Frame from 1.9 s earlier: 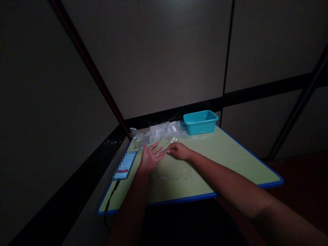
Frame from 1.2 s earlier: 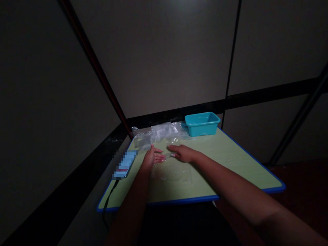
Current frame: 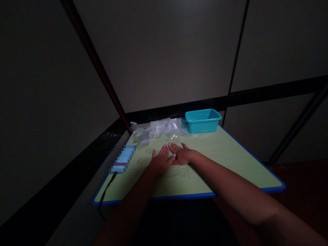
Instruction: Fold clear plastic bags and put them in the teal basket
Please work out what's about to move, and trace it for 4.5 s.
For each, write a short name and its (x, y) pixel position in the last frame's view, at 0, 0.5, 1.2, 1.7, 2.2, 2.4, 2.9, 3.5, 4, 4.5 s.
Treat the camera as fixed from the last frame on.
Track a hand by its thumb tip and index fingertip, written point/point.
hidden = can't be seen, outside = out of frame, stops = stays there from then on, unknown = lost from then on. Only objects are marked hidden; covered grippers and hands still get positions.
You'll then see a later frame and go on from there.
left hand: (174, 156)/(171, 148) (171, 154)/(169, 145) (167, 153)/(167, 148) (169, 158)/(167, 148) (157, 157)/(157, 152) (156, 182)/(159, 169) (160, 185)/(164, 173) (155, 153)/(156, 150) (153, 147)/(154, 148) (154, 162)/(156, 163)
right hand: (169, 165)/(167, 146) (178, 158)/(177, 141) (180, 146)/(183, 147) (183, 148)/(184, 148) (179, 144)/(181, 144) (176, 146)/(179, 146) (175, 149)/(177, 149) (180, 146)/(181, 143) stops

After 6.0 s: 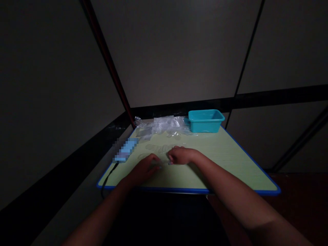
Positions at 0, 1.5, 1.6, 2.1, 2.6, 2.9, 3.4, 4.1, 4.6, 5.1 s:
clear plastic bag: (162, 156) (164, 153) (165, 154) (166, 153) (168, 151) (170, 150) stops
left hand: (159, 167)/(160, 160) (150, 152)/(151, 148) (156, 154)/(156, 148) (162, 154)/(161, 156) (162, 150)/(160, 153) (163, 147)/(161, 149) (164, 147)/(162, 148) (163, 144)/(162, 147) stops
right hand: (172, 164)/(173, 163) (176, 155)/(177, 155) (176, 155)/(177, 155) (176, 153)/(178, 153) (180, 153)/(182, 152) (184, 147)/(186, 148) (186, 147)/(187, 148) (187, 145)/(185, 146) (185, 142)/(186, 144) (185, 142)/(186, 141)

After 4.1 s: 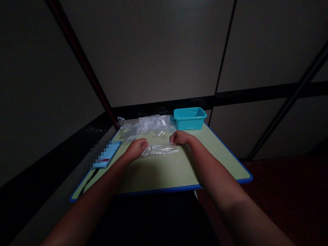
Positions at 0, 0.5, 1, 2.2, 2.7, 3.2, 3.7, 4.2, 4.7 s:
clear plastic bag: (156, 149) (156, 149) (156, 149) (152, 149) (148, 151) (146, 152) (148, 151) stops
left hand: (148, 145)/(148, 147) (147, 145)/(148, 147) (147, 144)/(149, 146) (147, 147)/(145, 147) (155, 167)/(154, 155) (130, 158)/(129, 153) (125, 155)/(127, 156) (131, 159)/(132, 150) (126, 158)/(132, 151)
right hand: (173, 144)/(172, 144) (172, 141)/(173, 143) (171, 141)/(172, 139) (158, 149)/(156, 141) unknown

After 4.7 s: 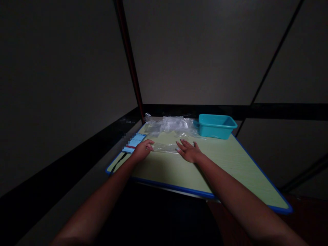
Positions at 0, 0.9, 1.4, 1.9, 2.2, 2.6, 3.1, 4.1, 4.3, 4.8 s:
clear plastic bag: (170, 148) (171, 148) (170, 149) (171, 149) (170, 149) (171, 148) (169, 149) (179, 149) (180, 148) (177, 149)
left hand: (149, 150)/(154, 144) (195, 150)/(189, 141) (181, 152)/(176, 144) (166, 154)/(166, 147) (165, 152)/(159, 145) (189, 150)/(183, 143) (165, 148)/(157, 143) (179, 148)/(172, 139) (178, 145)/(173, 136) (177, 149)/(175, 141)

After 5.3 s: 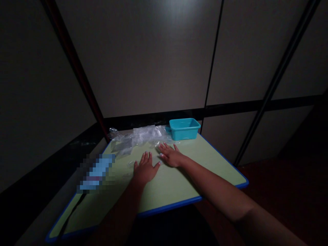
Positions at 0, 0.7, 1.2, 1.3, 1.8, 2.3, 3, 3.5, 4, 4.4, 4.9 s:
left hand: (159, 162)/(151, 153) (161, 162)/(151, 153) (161, 162)/(152, 153) (161, 162)/(152, 153) (160, 162)/(152, 152) (162, 163)/(152, 153) (179, 155)/(170, 148) (158, 166)/(153, 158) (149, 167)/(141, 159) (182, 156)/(172, 149) (171, 158)/(165, 152)
right hand: (161, 155)/(159, 146) (169, 152)/(166, 143) (159, 161)/(156, 152) (161, 160)/(159, 151) (160, 159)/(159, 147) (161, 160)/(161, 149) (168, 170)/(162, 154) (162, 170)/(162, 150) (161, 170)/(162, 150) (166, 168)/(162, 153) (162, 169)/(161, 152)

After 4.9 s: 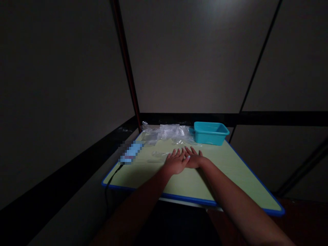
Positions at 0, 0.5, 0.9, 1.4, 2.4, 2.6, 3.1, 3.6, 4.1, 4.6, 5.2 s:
left hand: (189, 157)/(185, 151) (168, 157)/(166, 150) (163, 156)/(159, 149) (189, 157)/(186, 149) (171, 157)/(167, 149) (167, 157)/(162, 149) (165, 155)/(159, 147) (165, 157)/(164, 149) (166, 158)/(164, 149) unknown
right hand: (180, 165)/(181, 150) (178, 166)/(182, 148) (178, 166)/(182, 148) (180, 166)/(181, 149) (178, 166)/(182, 148) (178, 166)/(183, 148) (181, 157)/(185, 145) (169, 155)/(168, 146) (174, 156)/(175, 148) (180, 153)/(181, 145) (165, 148)/(163, 146)

